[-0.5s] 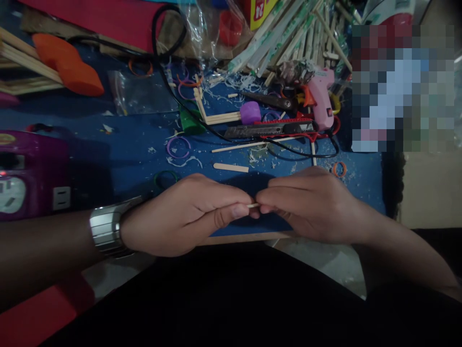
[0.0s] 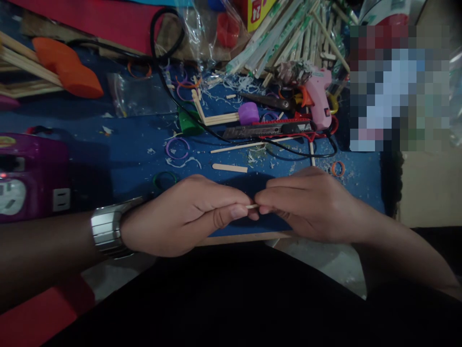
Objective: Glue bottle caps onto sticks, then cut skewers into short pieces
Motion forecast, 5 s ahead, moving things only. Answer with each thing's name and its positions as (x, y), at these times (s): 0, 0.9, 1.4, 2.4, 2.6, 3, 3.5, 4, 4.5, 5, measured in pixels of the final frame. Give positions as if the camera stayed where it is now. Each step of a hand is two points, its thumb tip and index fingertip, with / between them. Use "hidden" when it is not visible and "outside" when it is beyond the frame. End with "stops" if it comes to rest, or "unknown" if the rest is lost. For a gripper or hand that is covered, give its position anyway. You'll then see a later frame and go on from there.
thin wooden skewer piece: (249, 207) (249, 198) (249, 195) (246, 191) (247, 192) (250, 206) (242, 190) (228, 177) (220, 175) (220, 177)
thin wooden skewer piece: (256, 206) (255, 197) (254, 195) (253, 190) (252, 191) (257, 206) (278, 136) (291, 131) (287, 158) (287, 158)
left hand: (252, 212)/(258, 224) (254, 204)/(237, 213) (247, 197)/(230, 213) (249, 195)/(228, 205) (247, 197)/(231, 209) (248, 208)/(240, 219) (237, 189)/(235, 209) (222, 178)/(216, 200) (212, 176)/(225, 182) (218, 182)/(224, 188)
right hand: (269, 202)/(256, 216) (261, 196)/(262, 201) (267, 192)/(257, 199) (256, 190)/(250, 186) (259, 191)/(254, 193) (265, 201)/(255, 207) (287, 138)/(272, 136) (289, 134)/(275, 127) (296, 125)/(296, 93) (323, 104)/(315, 100)

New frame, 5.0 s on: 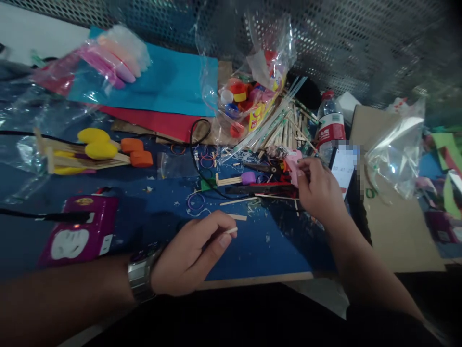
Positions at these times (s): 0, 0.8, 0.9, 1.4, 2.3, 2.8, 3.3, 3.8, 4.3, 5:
red and yellow handled scissors: (278, 171) (289, 172) (302, 187) outside (265, 232) (255, 242) stops
thin wooden skewer piece: (231, 231) (236, 235) (233, 233) (222, 219) (227, 213) (236, 217) (234, 218) (232, 221) stops
pink hot glue gun: (294, 164) (282, 167) stops
left hand: (229, 235)/(233, 240) (235, 240)/(238, 243) (234, 238)/(236, 241) (225, 225)/(229, 232) (225, 218)/(228, 235) (236, 226)/(233, 246) (237, 225)/(233, 255) (238, 227)/(225, 261) (245, 231)/(230, 268) (240, 226)/(217, 261)
right hand: (300, 172)/(295, 167) (303, 184)/(297, 171) (318, 195)/(313, 179) (424, 203)/(443, 138) (315, 277)/(251, 247) (268, 287)/(239, 252) (258, 277)/(232, 254) (257, 276)/(232, 250) (255, 278)/(230, 232) (255, 274)/(237, 255)

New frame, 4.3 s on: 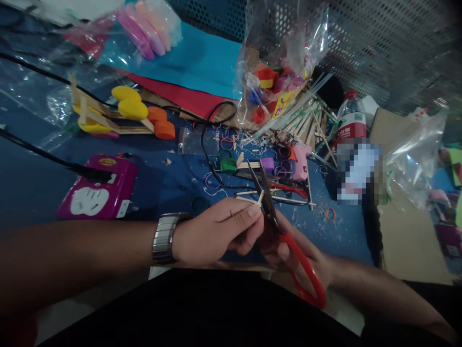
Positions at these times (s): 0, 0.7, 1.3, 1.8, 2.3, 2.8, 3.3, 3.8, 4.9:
red and yellow handled scissors: (275, 226) (276, 224) (280, 220) (279, 220) (280, 219) (283, 216) (287, 212) (281, 218) (278, 221)
thin wooden skewer piece: (260, 199) (259, 197) (251, 193) (247, 192) (252, 192) (255, 192) (258, 191) (257, 189) (257, 199)
left hand: (275, 204)/(251, 244) (269, 200)/(239, 235) (252, 179)/(225, 213) (248, 168)/(221, 207) (260, 177)/(229, 216) (261, 180)/(232, 214) (261, 180)/(237, 215) (253, 183)/(242, 212) (260, 208)/(241, 237)
right hand: (275, 257)/(248, 213) (275, 254)/(257, 234) (285, 244)/(266, 233) (284, 247)/(262, 231) (292, 237)/(274, 241) (302, 223)/(274, 241) (306, 239)/(273, 230) (317, 269)/(260, 227) (299, 260)/(261, 235)

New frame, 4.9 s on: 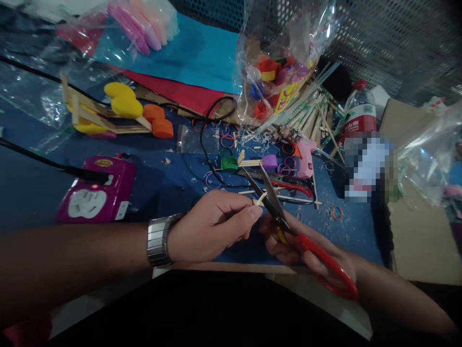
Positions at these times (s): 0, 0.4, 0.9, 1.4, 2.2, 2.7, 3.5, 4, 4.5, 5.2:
red and yellow handled scissors: (282, 223) (282, 224) (281, 226) (279, 226) (279, 226) (293, 215) (283, 222) (280, 223) (284, 232) (282, 232)
thin wooden skewer piece: (260, 200) (258, 200) (259, 204) (258, 202) (258, 203) (257, 200) (260, 200) (260, 202) (263, 208) (264, 208)
left hand: (263, 208)/(243, 240) (261, 210)/(238, 243) (263, 212)/(236, 245) (263, 210)/(235, 241) (264, 211)/(235, 238) (262, 207)/(235, 238) (267, 209)/(235, 225) (266, 211)/(234, 227) (274, 219)/(259, 242) (274, 215)/(245, 247)
right hand: (306, 266)/(264, 237) (304, 264)/(262, 233) (298, 263)/(265, 239) (287, 257)/(267, 245) (299, 255)/(269, 247) (316, 240)/(273, 235) (316, 280)/(261, 237) (288, 261)/(263, 244) (305, 297)/(262, 239) (267, 251)/(262, 248)

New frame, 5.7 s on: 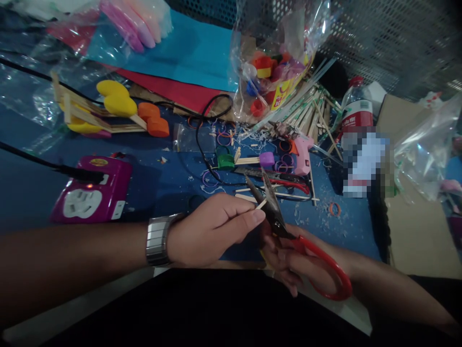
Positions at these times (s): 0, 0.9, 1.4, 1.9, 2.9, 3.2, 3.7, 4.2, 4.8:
thin wooden skewer piece: (260, 205) (264, 208) (265, 207) (265, 209) (266, 207) (268, 213) (260, 200) stops
left hand: (268, 211)/(235, 240) (284, 213)/(230, 249) (280, 212)/(228, 249) (282, 214)/(229, 252) (281, 207)/(230, 245) (277, 212)/(229, 249) (274, 209)/(247, 238) (275, 212)/(246, 236) (269, 207)/(234, 238)
right hand: (271, 261)/(267, 251) (276, 271)/(263, 248) (313, 319)/(259, 242) (277, 270)/(267, 251) (272, 264)/(269, 251) (267, 259)/(270, 248) (299, 294)/(260, 239) (305, 312)/(256, 238) (270, 273)/(267, 249)

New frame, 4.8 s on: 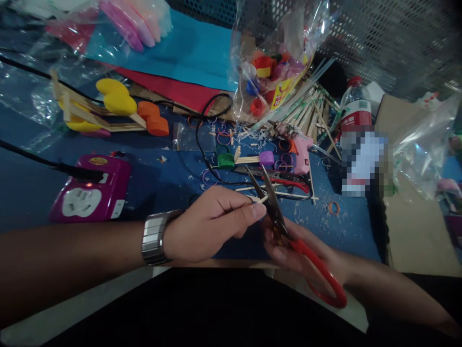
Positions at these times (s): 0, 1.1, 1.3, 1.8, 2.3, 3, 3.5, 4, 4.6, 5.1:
left hand: (269, 205)/(234, 237) (272, 210)/(230, 246) (276, 211)/(231, 248) (269, 209)/(231, 247) (268, 210)/(229, 247) (279, 210)/(229, 256) (281, 204)/(227, 240) (272, 218)/(235, 237) (263, 199)/(242, 229) (263, 196)/(243, 225)
right hand: (270, 271)/(267, 248) (276, 280)/(265, 249) (278, 280)/(267, 252) (285, 274)/(262, 248) (277, 274)/(266, 251) (274, 272)/(275, 253) (281, 288)/(262, 247) (274, 259)/(269, 249) (278, 262)/(275, 242) (280, 257)/(278, 240)

